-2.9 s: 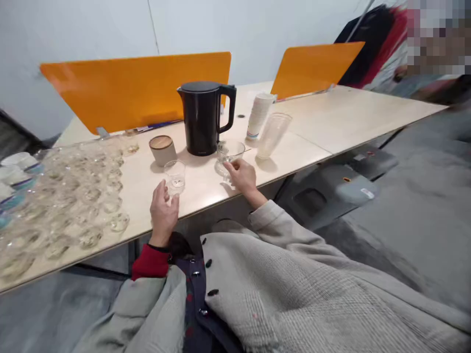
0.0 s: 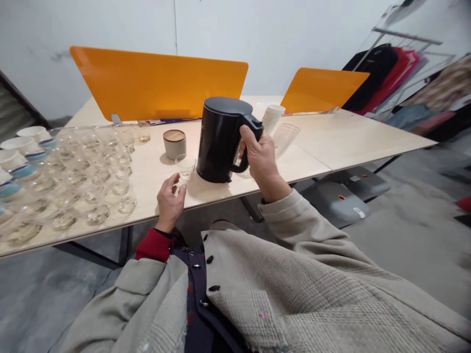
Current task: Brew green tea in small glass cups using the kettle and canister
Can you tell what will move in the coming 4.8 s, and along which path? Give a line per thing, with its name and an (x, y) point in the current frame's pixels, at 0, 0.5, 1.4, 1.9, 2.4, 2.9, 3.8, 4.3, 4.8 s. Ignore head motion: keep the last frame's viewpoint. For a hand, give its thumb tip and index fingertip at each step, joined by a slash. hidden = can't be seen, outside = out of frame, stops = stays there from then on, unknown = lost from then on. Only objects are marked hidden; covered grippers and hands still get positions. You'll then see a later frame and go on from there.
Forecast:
black electric kettle: (221, 140) (238, 159) (235, 165) (229, 164) (228, 162) (231, 161) (228, 156) (225, 141) (221, 134)
left hand: (184, 185)/(180, 174) (222, 191)/(206, 168) (253, 191)/(226, 174) (247, 185)/(225, 174) (245, 182)/(225, 172) (245, 181)/(224, 173) (243, 182)/(219, 167) (228, 169)/(202, 153) (233, 184)/(220, 163)
right hand: (243, 121)/(243, 140) (281, 143)/(283, 167) (250, 115)/(265, 126) (233, 114)/(244, 122) (230, 112)/(242, 119) unknown

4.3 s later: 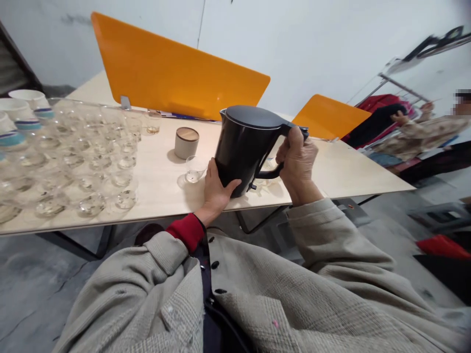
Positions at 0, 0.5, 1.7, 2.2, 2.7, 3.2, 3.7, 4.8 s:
black electric kettle: (242, 150) (236, 141) (229, 126) stops
left hand: (240, 179)/(215, 157) (244, 196)/(234, 171) (203, 194)/(201, 179) (189, 174)/(177, 160) (193, 180)/(184, 165) (193, 185)/(184, 169) (180, 175)/(173, 162) (176, 182)/(173, 171)
right hand: (294, 119)/(289, 143) (286, 122)/(273, 139) (263, 103)/(258, 112) (222, 149)/(214, 148) (202, 161)/(192, 164) (203, 165)/(192, 169) (213, 164)/(208, 157) (202, 181)/(203, 169)

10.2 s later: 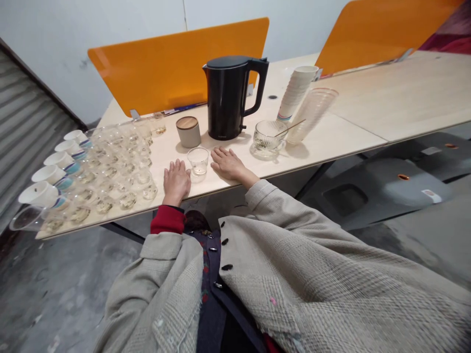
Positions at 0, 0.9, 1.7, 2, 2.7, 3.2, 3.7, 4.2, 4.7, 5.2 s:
long gold spoon: (286, 130) (286, 130) (286, 130) (286, 130) (286, 130) (286, 130) (286, 130) (283, 130) (282, 118) (209, 146)
right hand: (212, 164)/(211, 153) (212, 164)/(211, 153) (212, 164)/(211, 152) (212, 163)/(211, 152) (213, 162)/(210, 151) (301, 132)/(300, 130) (301, 126)/(304, 125) (293, 120)/(292, 123) (311, 101)/(305, 114) (211, 131)/(216, 139)

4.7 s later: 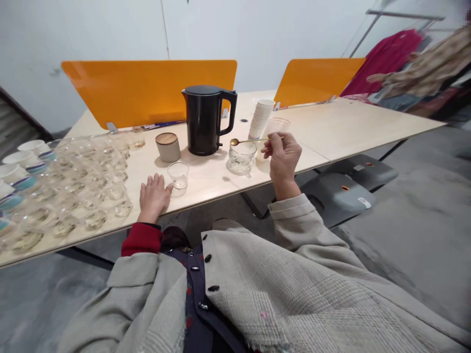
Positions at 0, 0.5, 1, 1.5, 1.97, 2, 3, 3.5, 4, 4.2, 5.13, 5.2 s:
long gold spoon: (250, 140) (188, 162) (185, 168) (184, 170) (186, 168) (186, 169) (187, 170) (186, 166) (185, 171) (187, 169) (224, 141) (233, 139)
right hand: (271, 129)/(268, 138) (189, 148)/(194, 156) (183, 153)/(189, 161) (184, 156)/(189, 164) (184, 156)/(188, 165) (183, 157)/(188, 165) (187, 151)/(194, 162) (185, 151)/(192, 161) (185, 159)/(190, 167) (187, 158)/(192, 165) (243, 127)/(237, 137) (255, 127)/(248, 136)

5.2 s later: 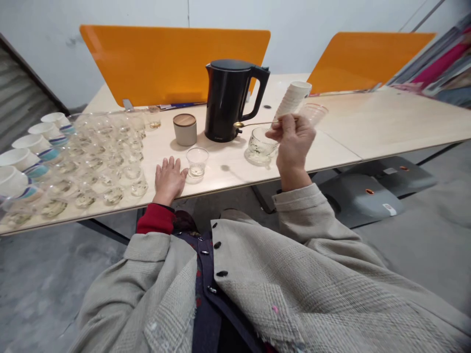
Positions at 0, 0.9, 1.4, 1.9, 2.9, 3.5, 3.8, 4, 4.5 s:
long gold spoon: (259, 124) (277, 141) stops
right hand: (288, 110)/(276, 121) (286, 132)/(289, 137) (214, 162)/(213, 153) (208, 167)/(208, 156) stops

